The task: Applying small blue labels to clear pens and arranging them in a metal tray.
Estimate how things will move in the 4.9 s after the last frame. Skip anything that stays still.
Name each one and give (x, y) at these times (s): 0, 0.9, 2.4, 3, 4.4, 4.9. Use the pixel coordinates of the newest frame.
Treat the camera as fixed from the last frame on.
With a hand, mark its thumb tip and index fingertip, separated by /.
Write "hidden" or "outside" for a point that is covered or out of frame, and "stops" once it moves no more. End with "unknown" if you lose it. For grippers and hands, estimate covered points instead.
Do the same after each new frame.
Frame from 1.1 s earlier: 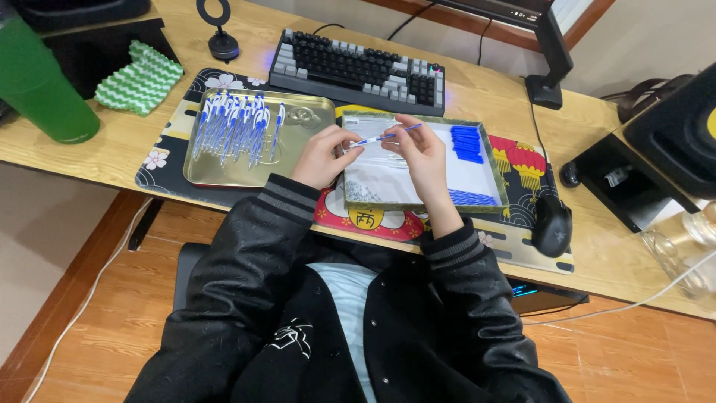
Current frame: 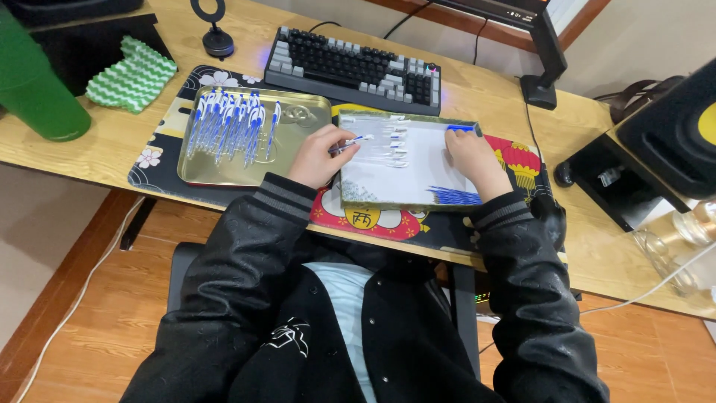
blue pen plunger: hidden (390, 137) (375, 145) stops
right hand: (453, 151)/(451, 146) (404, 133)/(411, 122) (384, 144)/(389, 141) (379, 147)/(379, 138) (378, 146)/(376, 149) (379, 146)/(377, 145)

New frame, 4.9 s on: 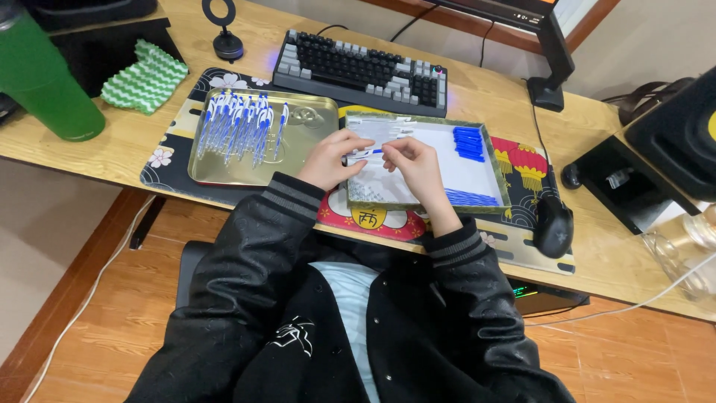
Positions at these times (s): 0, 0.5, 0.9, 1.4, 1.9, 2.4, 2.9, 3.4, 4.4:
blue pen plunger: (378, 151) (386, 147) (384, 147) hidden hidden hidden hidden (391, 142) (390, 151)
right hand: (386, 148)/(384, 146) (393, 144)/(392, 142) (390, 148)/(386, 143) (392, 150)/(385, 145) (394, 151)/(378, 148) (389, 153)/(378, 151) (401, 140)/(380, 142) (405, 136)/(383, 137) (396, 147)/(381, 145)

